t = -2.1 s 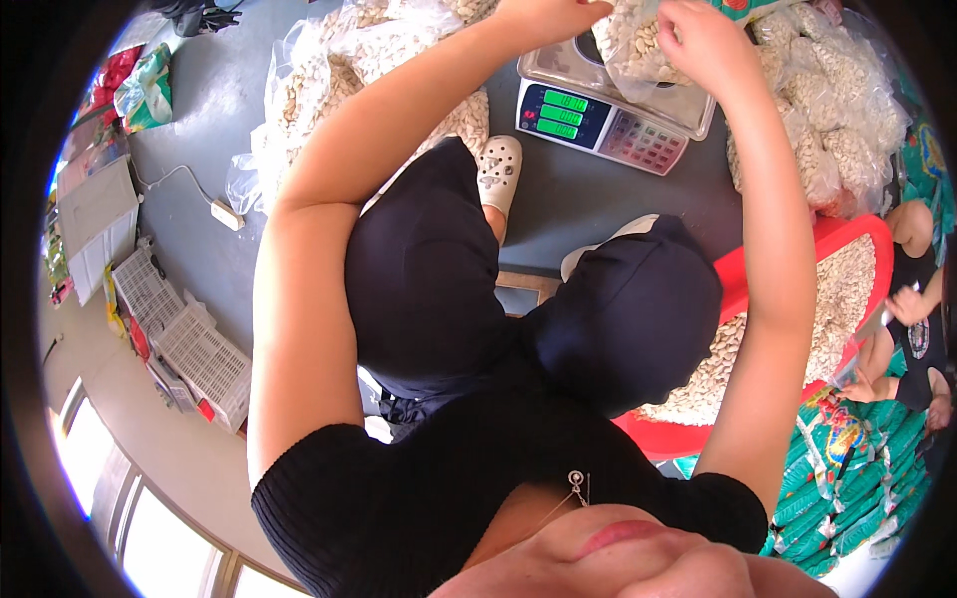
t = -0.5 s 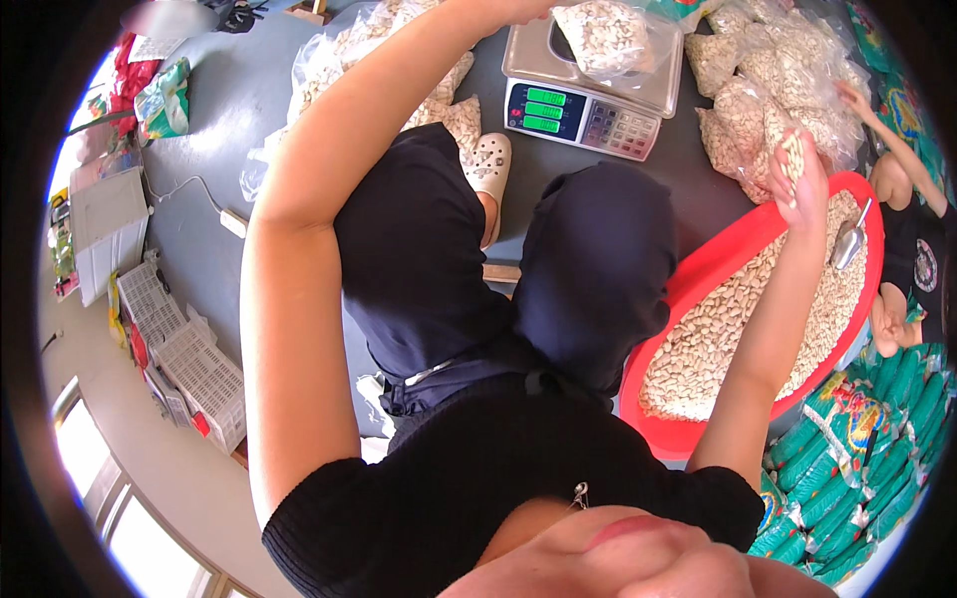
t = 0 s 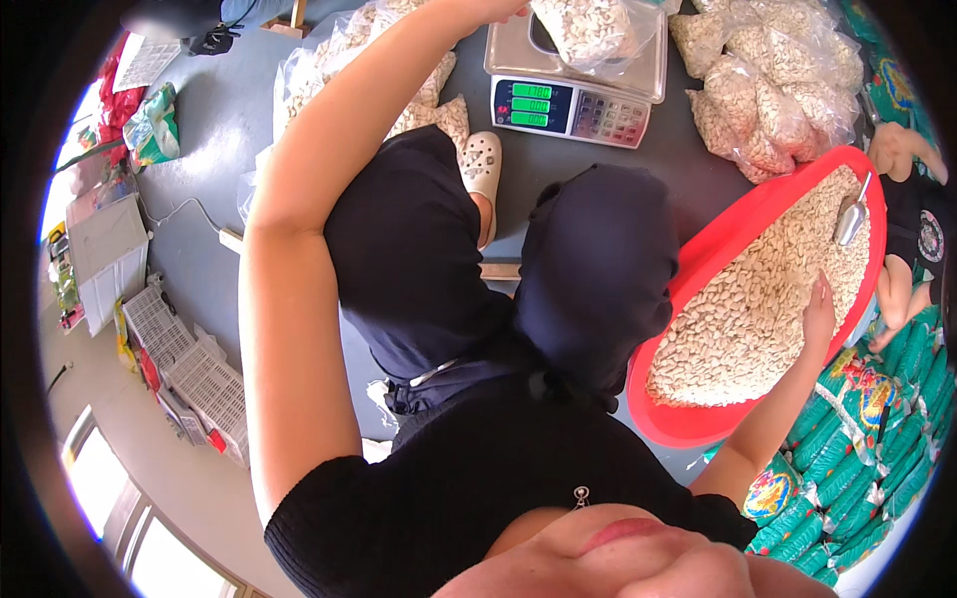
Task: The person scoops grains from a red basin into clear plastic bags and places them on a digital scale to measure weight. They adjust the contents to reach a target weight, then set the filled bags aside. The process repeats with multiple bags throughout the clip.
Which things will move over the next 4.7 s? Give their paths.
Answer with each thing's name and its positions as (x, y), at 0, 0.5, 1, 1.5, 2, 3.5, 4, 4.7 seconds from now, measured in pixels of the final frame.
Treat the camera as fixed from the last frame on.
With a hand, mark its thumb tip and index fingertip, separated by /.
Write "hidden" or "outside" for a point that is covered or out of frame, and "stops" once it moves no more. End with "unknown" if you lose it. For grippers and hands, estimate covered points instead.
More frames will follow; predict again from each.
clear plastic bag of seeds: (591, 28) (591, 28) (582, 18) (588, 25) (593, 29) (597, 24) (604, 22) (612, 10)
handful of pale seeds: hidden hidden hidden (712, 38) (704, 10) (814, 269) hidden hidden
left hand: outside outside (587, 40)/(618, 35) outside outside (569, 6)/outside (614, 43)/(591, 29) (596, 16)/(584, 19)
right hand: (822, 282)/(821, 273) (850, 265)/(856, 272) (735, 23)/(715, 31) (737, 16)/(732, 28) outside/(724, 3) (814, 261)/(820, 262) (651, 30)/(646, 23) (647, 30)/(653, 17)

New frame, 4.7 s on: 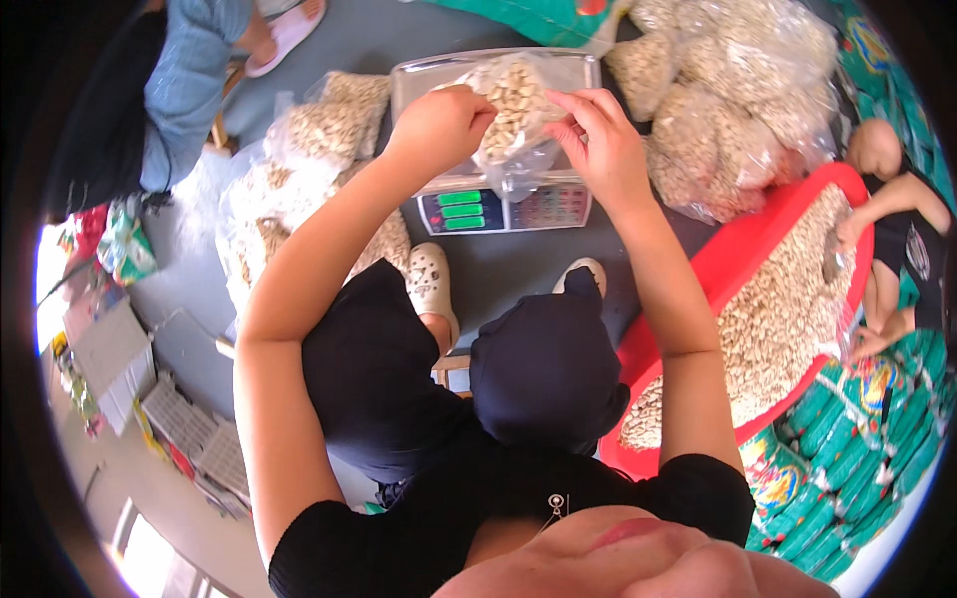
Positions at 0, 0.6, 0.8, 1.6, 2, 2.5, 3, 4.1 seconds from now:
clear plastic bag of seeds: (511, 108) (534, 103) (493, 112) (373, 54) (303, 213) stops
clear plastic bag of seeds: (748, 152) (748, 152) (748, 152) (749, 148) (552, 159) (466, 149) (456, 153) (453, 156)
left hand: (496, 116)/(486, 116) (518, 132)/(499, 132) (481, 63)/(464, 68) (351, 59)/(342, 41) (403, 93)/(410, 83) (455, 95)/(453, 89) (426, 86)/(417, 77) (466, 107)/(446, 96)
right hand: (559, 123)/(565, 101) (749, 148)/(760, 142) (790, 176)/(791, 170) (778, 156)/(771, 155) (675, 86)/(665, 87) (668, 115)/(667, 137) (649, 124)/(643, 115) (500, 94)/(499, 84)

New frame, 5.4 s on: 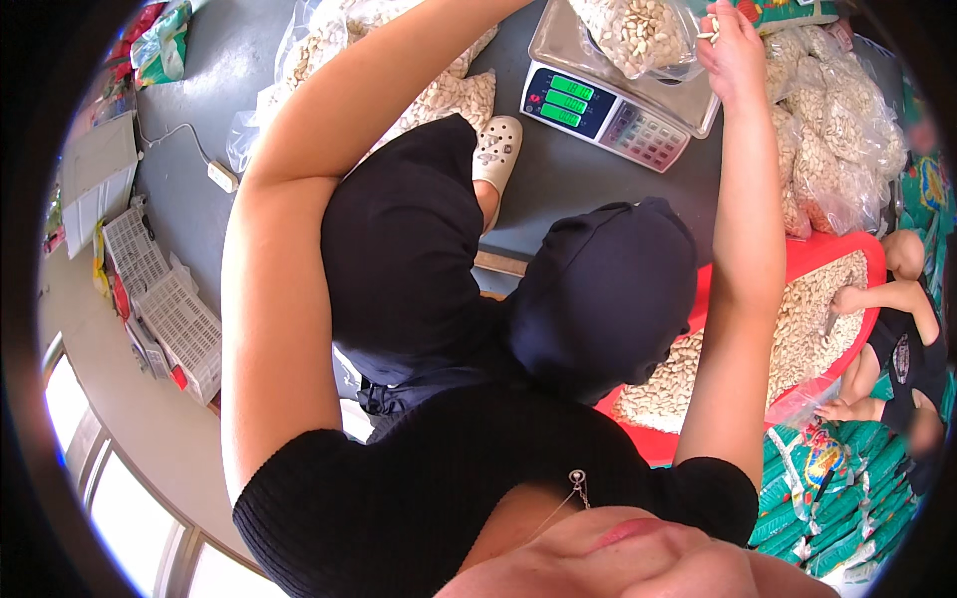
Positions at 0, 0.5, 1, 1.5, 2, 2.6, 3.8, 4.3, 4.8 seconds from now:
clear plastic bag of seeds: (636, 31) (619, 27) (632, 29) (634, 33) (664, 43) (669, 28) outside outside outside
clear plastic bag of seeds: hidden hidden hidden hidden (829, 188) (819, 187) (660, 39) stops
handful of pale seeds: (710, 30) (708, 44) (706, 58) (728, 79) (813, 369) hidden hidden hidden hidden
left hand: outside outside outside outside (652, 51)/(646, 19) (665, 72)/(652, 25) outside outside outside
right hand: (725, 8)/(714, 8) (613, 18)/(630, 18) (707, 28)/(695, 31) (732, 51)/(718, 53) (798, 374)/(822, 378) (854, 196)/(848, 203) (702, 58)/(712, 52) (750, 62)/(756, 59) (759, 76)/(768, 73)

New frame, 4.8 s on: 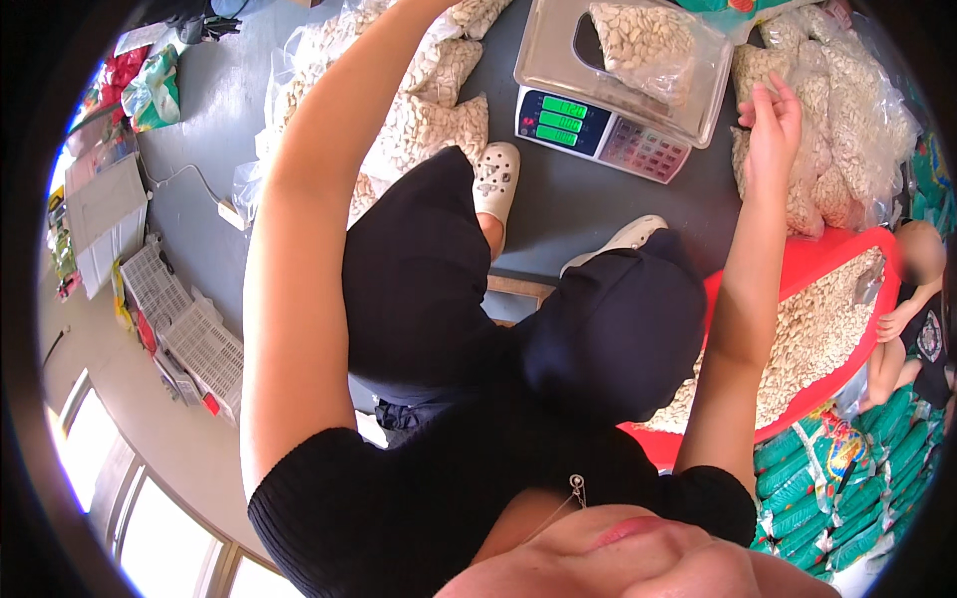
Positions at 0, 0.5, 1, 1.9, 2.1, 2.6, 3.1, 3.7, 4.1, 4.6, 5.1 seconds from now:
clear plastic bag of seeds: (648, 48) (667, 72) (658, 61) (662, 60) (663, 57) (666, 61) (644, 55) (645, 57) (653, 55) outside (350, 44)
left hand: outside (701, 49)/(685, 7) (628, 8)/(646, 3) (622, 90)/(678, 104) (616, 85)/(668, 84) (640, 56)/(627, 39) outside (687, 79)/(665, 29) (665, 43)/(661, 42) outside (310, 35)/(311, 37)
right hand: (756, 83)/(766, 76) (741, 50)/(767, 52) (801, 204)/(815, 203) (847, 347)/(844, 341) (849, 159)/(835, 152) (712, 42)/(715, 25) (783, 143)/(774, 133) (768, 116)/(763, 129) (791, 117)/(788, 106) (825, 182)/(821, 170) (837, 211)/(836, 207)

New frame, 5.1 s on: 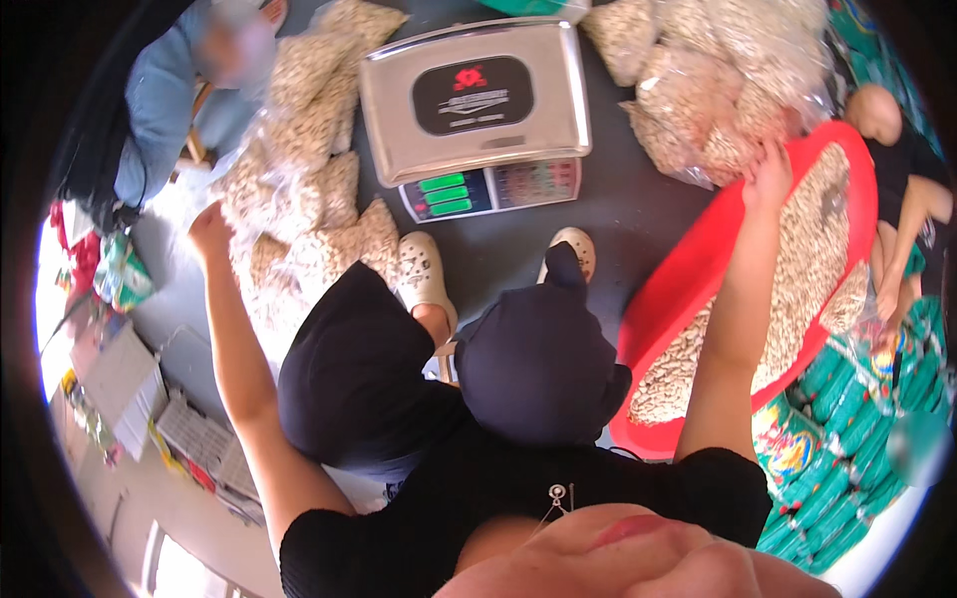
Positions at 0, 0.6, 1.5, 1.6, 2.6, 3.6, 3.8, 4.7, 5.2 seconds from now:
clear plastic bag of seeds: (682, 90) (683, 95) (454, 123) (445, 117) (428, 112) (433, 121) (436, 105) (441, 120) (454, 125)
left hand: (217, 205)/(220, 204) (232, 204)/(233, 209) (226, 201)/(230, 199) (230, 198)/(236, 196) (404, 56)/(389, 34) (393, 75)/(362, 76) (410, 89)/(378, 69) (334, 100)/(322, 72) (380, 104)/(370, 74)
right hand: (765, 136)/(764, 131) (674, 56)/(695, 65) (563, 58)/(567, 54) (515, 75)/(520, 68) (581, 48)/(562, 34) (505, 50)/(488, 37) (464, 53)/(452, 36) (470, 27)/(468, 35) (826, 331)/(827, 318)

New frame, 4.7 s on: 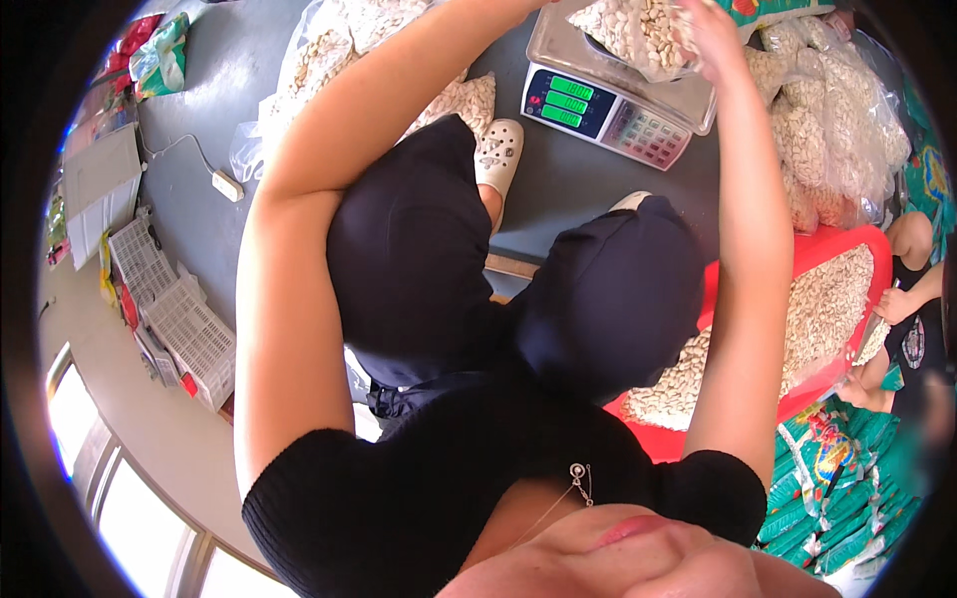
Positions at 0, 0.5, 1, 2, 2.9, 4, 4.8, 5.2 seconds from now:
clear plastic bag of seeds: (639, 33) (648, 41) (638, 29) (643, 35) (650, 32) (651, 44) (311, 48) (343, 31)
clear plastic bag of seeds: hidden hidden hidden hidden hidden (829, 183) (666, 39) (665, 44)
left hand: outside outside outside outside (635, 21)/outside (678, 24)/(654, 25) (264, 37)/(260, 61) (355, 104)/(329, 111)
right hand: outside (824, 383)/(826, 375) (721, 82)/(707, 62) (750, 29)/(730, 21) (828, 317)/(817, 318) (860, 198)/(856, 200) (709, 34)/(701, 35) (720, 42)/(740, 46)

